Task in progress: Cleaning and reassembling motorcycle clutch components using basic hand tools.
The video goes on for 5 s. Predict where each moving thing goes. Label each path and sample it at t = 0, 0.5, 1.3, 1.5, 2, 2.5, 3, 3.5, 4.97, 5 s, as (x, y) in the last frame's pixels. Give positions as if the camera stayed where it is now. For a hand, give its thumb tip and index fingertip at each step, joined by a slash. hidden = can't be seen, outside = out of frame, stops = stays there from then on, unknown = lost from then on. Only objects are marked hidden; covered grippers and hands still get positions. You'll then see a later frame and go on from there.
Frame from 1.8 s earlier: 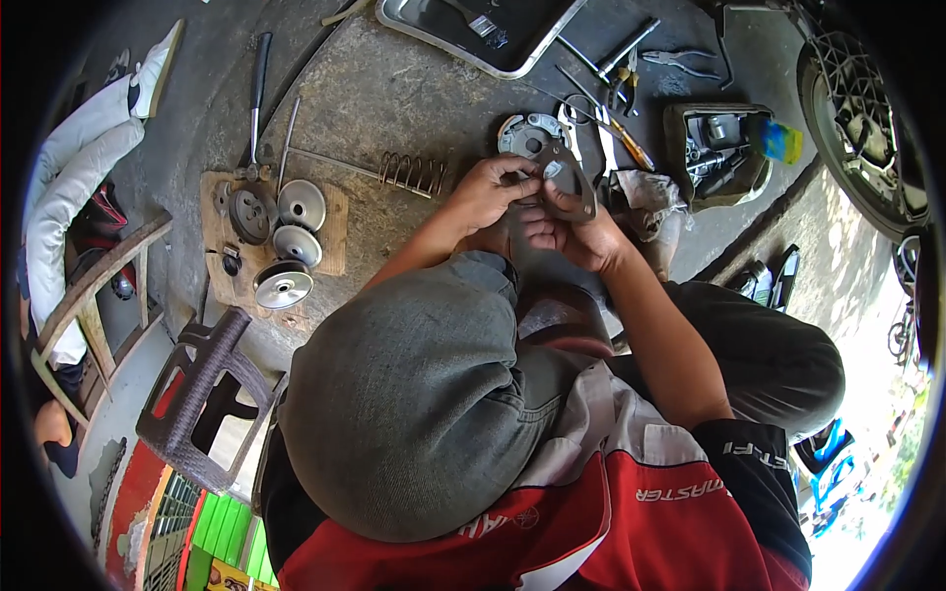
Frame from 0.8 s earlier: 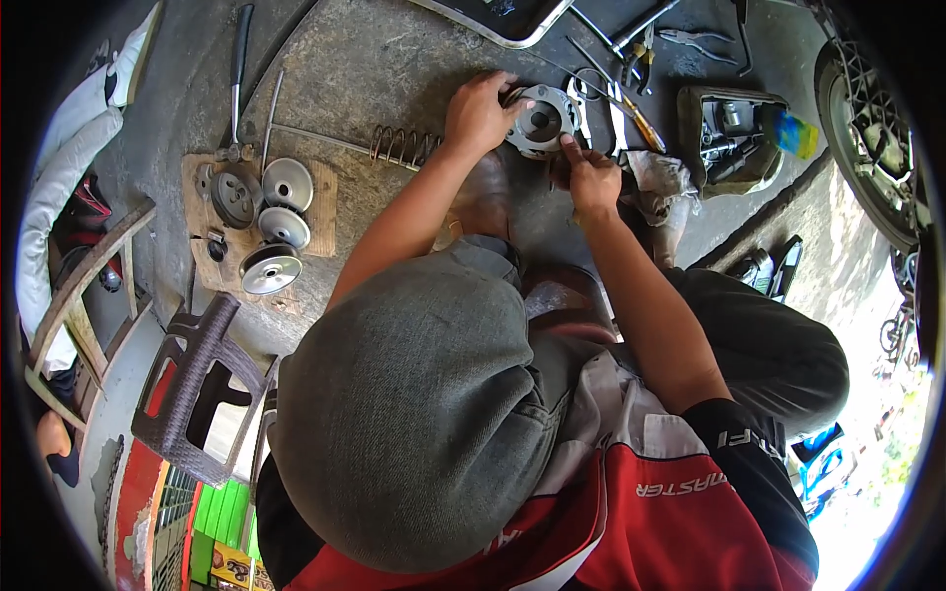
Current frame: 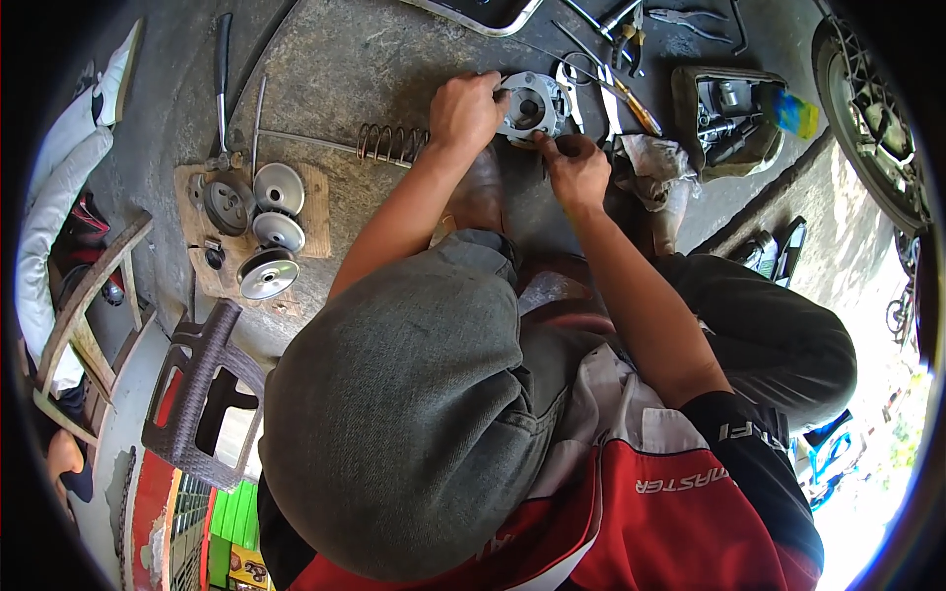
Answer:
round centrifugal clutch shoe assembly: (528, 109) (529, 110) (527, 109) (520, 100) (500, 87) (555, 88) (495, 98) (446, 114) stops
grey metal clutch ring plate: (528, 109) (528, 110) (527, 108) (520, 103) (507, 109) (562, 92) (497, 98) (446, 116) stops
large coil spring: (392, 143) (392, 143) (392, 143) (392, 143) (392, 143) (398, 148) (328, 112) stops
left hand: (508, 94)/(495, 85) (507, 98)/(497, 87) (509, 104)/(490, 77) (511, 98)/(490, 63) (521, 101)/(506, 62) (388, 150)/(355, 138) (345, 117)/(326, 111) (429, 114)/(419, 118) (425, 117)/(400, 112) (424, 117)/(397, 109)
right hand: (537, 135)/(559, 148) (540, 134)/(559, 142) (541, 129)/(554, 132) (539, 118)/(547, 112) (528, 113)/(538, 66) (591, 86)/(586, 68) (523, 93)/(524, 92) (463, 109)/(479, 106) (690, 129)/(695, 135) (692, 126)/(695, 134)

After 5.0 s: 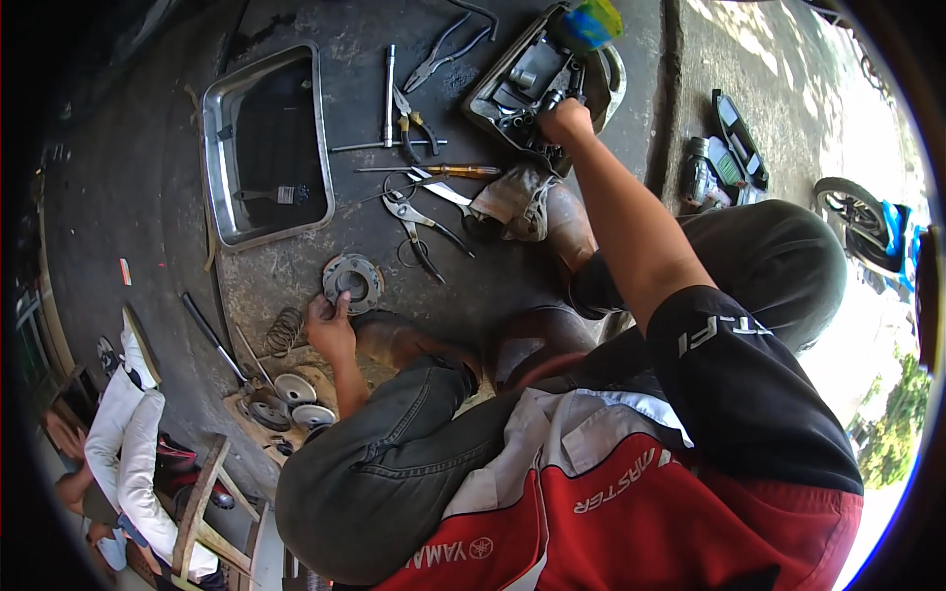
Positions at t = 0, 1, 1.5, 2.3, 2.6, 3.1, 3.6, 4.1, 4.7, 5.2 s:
black-handled claw hammer: (220, 347) (220, 347) (220, 347) (220, 347) (220, 347) (220, 347) (220, 347) (214, 350) (413, 260) (447, 234)
steel socket: hidden hidden hidden (543, 96) (519, 130) (372, 321) (269, 379) (281, 344) (307, 278) (357, 268)
left hand: (346, 292)/(329, 296) (346, 307)/(319, 303) (343, 303)/(319, 300) (342, 299)/(318, 294) (366, 273)/(373, 266) (390, 315)/(381, 302) (266, 372)/(268, 371) (229, 370)/(228, 371) (332, 274)/(324, 261) (369, 259)/(348, 253)
right hand: (543, 122)/(556, 122) (537, 65)/(554, 57) (569, 83)/(588, 74) (530, 106)/(551, 89) (492, 138)/(501, 130) (456, 290)/(440, 268) (587, 38)/(562, 13) (442, 197)/(409, 175) (422, 261)/(431, 247) (441, 256)/(458, 266)

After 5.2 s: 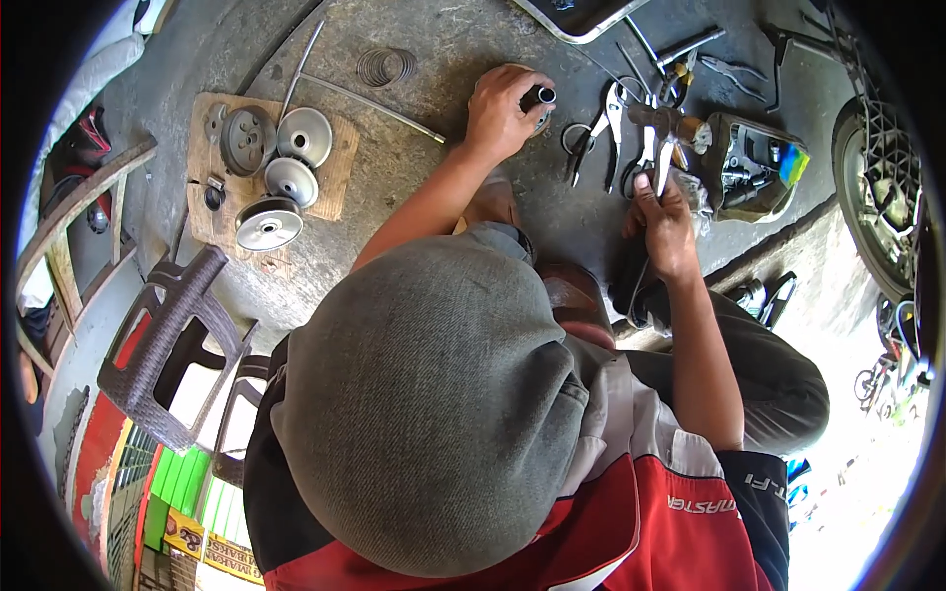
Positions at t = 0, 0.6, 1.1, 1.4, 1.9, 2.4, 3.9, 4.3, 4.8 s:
round centrifugal clutch shoe assembly: (537, 121) (537, 121) (537, 121) (537, 121) (537, 121) (537, 121) (519, 138) (502, 134) (532, 144)
grey metal clutch ring plate: (513, 101) (513, 101) (513, 101) (513, 101) (513, 101) (513, 101) (509, 139) (490, 135) (523, 147)
black-handled claw hammer: (661, 170) (589, 129) (595, 116) (587, 122) (583, 131) (615, 156) (609, 171) stops
steel socket: (538, 98) (535, 94) (544, 90) (542, 93) (535, 94) (490, 46) (505, 71) stops
left hand: (552, 103)/(548, 79) (547, 99)/(544, 80) (553, 97)/(546, 80) (553, 96)/(546, 81) (547, 95)/(539, 80) (504, 58)/(481, 46) (523, 108)/(511, 105) (497, 99)/(489, 99) (522, 112)/(505, 106)
right hand: (639, 177)/(635, 195) (581, 139)/(591, 159) (594, 125)/(597, 151) (582, 131)/(588, 153) (580, 130)/(592, 144) (612, 174)/(622, 162) (732, 164)/(731, 161) (733, 141)/(731, 145) (726, 145)/(732, 159)

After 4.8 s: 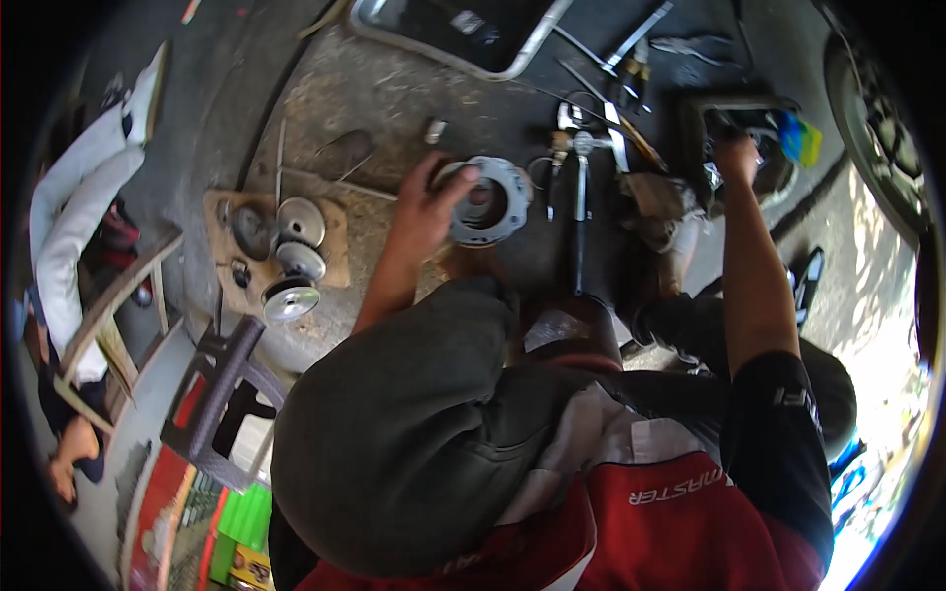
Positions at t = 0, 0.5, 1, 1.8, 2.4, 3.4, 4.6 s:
round centrifugal clutch shoe assembly: (482, 199) (398, 207) (366, 273) (426, 269) (456, 259) (420, 244) (422, 229)
grey metal clutch ring plate: (482, 199) (460, 186) (446, 240) (473, 254) (469, 252) (452, 233) (452, 219)
yellow-and-black needle-nose pliers: (637, 71) (637, 71) (637, 71) (637, 71) (637, 71) (574, 253) (513, 270)
left hand: (468, 170)/(457, 163) (457, 177)/(435, 156) (431, 197)/(444, 186) (477, 227)/(478, 210) (468, 220)/(473, 211) (456, 217)/(445, 187) (457, 229)/(443, 196)
right hand: (716, 127)/(728, 140) (636, 117)/(634, 105) (492, 210)/(449, 197) (564, 183)/(530, 153) (609, 202)/(611, 191) (603, 303)/(586, 268) (534, 333)/(533, 305)

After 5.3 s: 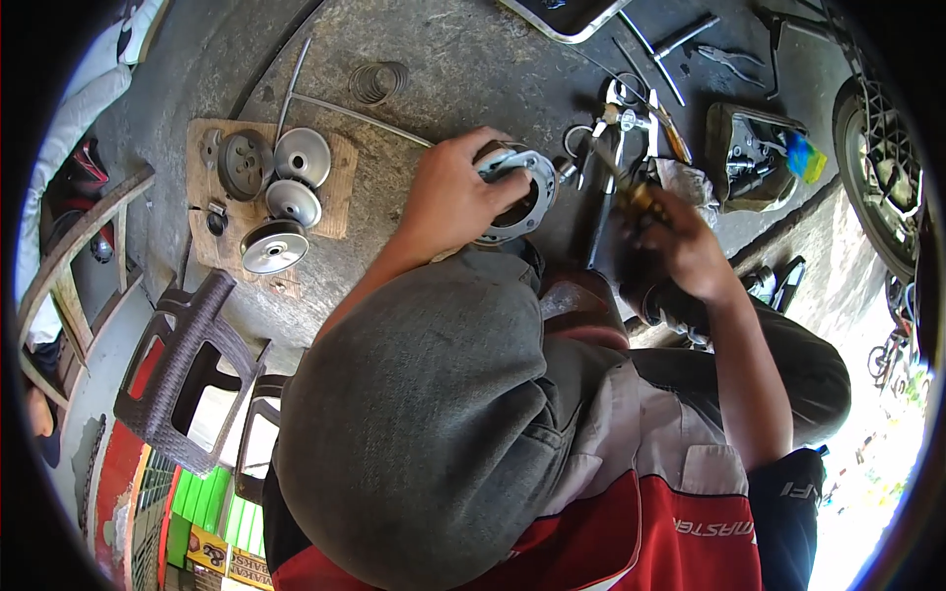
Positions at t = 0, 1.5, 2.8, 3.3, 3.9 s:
round centrifugal clutch shoe assembly: (511, 192) (516, 216) (520, 109) stops
grey metal clutch ring plate: (514, 197) (516, 219) (506, 106) stops
black-handled claw hammer: (612, 174) (612, 174) (612, 174) (620, 167) (646, 159)
steel socket: hidden hidden (475, 130) (529, 115) (527, 98)
yellow-and-black needle-nose pliers: (636, 195) (660, 158) stops
dirty grey rag: (684, 186) (567, 198) (667, 221) stops
left hand: (523, 175)/(512, 153) (521, 130)/(526, 175) (495, 125)/(474, 98) (541, 130)/(536, 104) (544, 101)/(533, 84)
right hand: (640, 229)/(634, 204) (559, 198)/(560, 177) (557, 164)/(569, 159) (596, 151)/(621, 148) (628, 165)/(641, 169)

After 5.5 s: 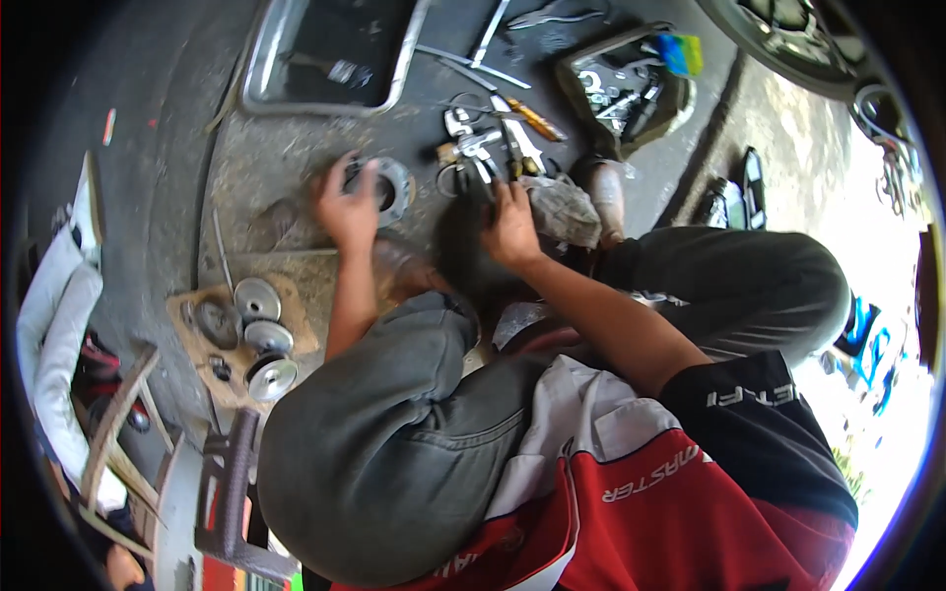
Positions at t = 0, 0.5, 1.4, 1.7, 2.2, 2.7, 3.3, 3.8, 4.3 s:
round centrifugal clutch shoe assembly: (380, 191) (380, 191) (377, 191) (376, 191) (376, 191) (385, 196) (396, 223) (405, 244) (391, 254)
grey metal clutch ring plate: (380, 191) (380, 191) (376, 193) (375, 192) (376, 192) (389, 198) (403, 223) (410, 244) (396, 253)
steel socket: (352, 174) (317, 171) stops
left hand: (373, 162)/(355, 156) (332, 168)/(313, 156) (363, 187)/(343, 171) (360, 189)/(340, 172) (361, 185)/(343, 173) (396, 185)/(374, 166) (395, 204)/(388, 189) (402, 224)/(403, 208) (386, 228)/(388, 220)
right hand: (487, 207)/(495, 179) (627, 87)/(628, 82) (620, 83)/(628, 81) (620, 87)/(625, 83) (616, 87)/(630, 77) (573, 115)/(575, 106) (415, 200)/(407, 176) (426, 186)/(439, 172) (499, 156)/(516, 147)

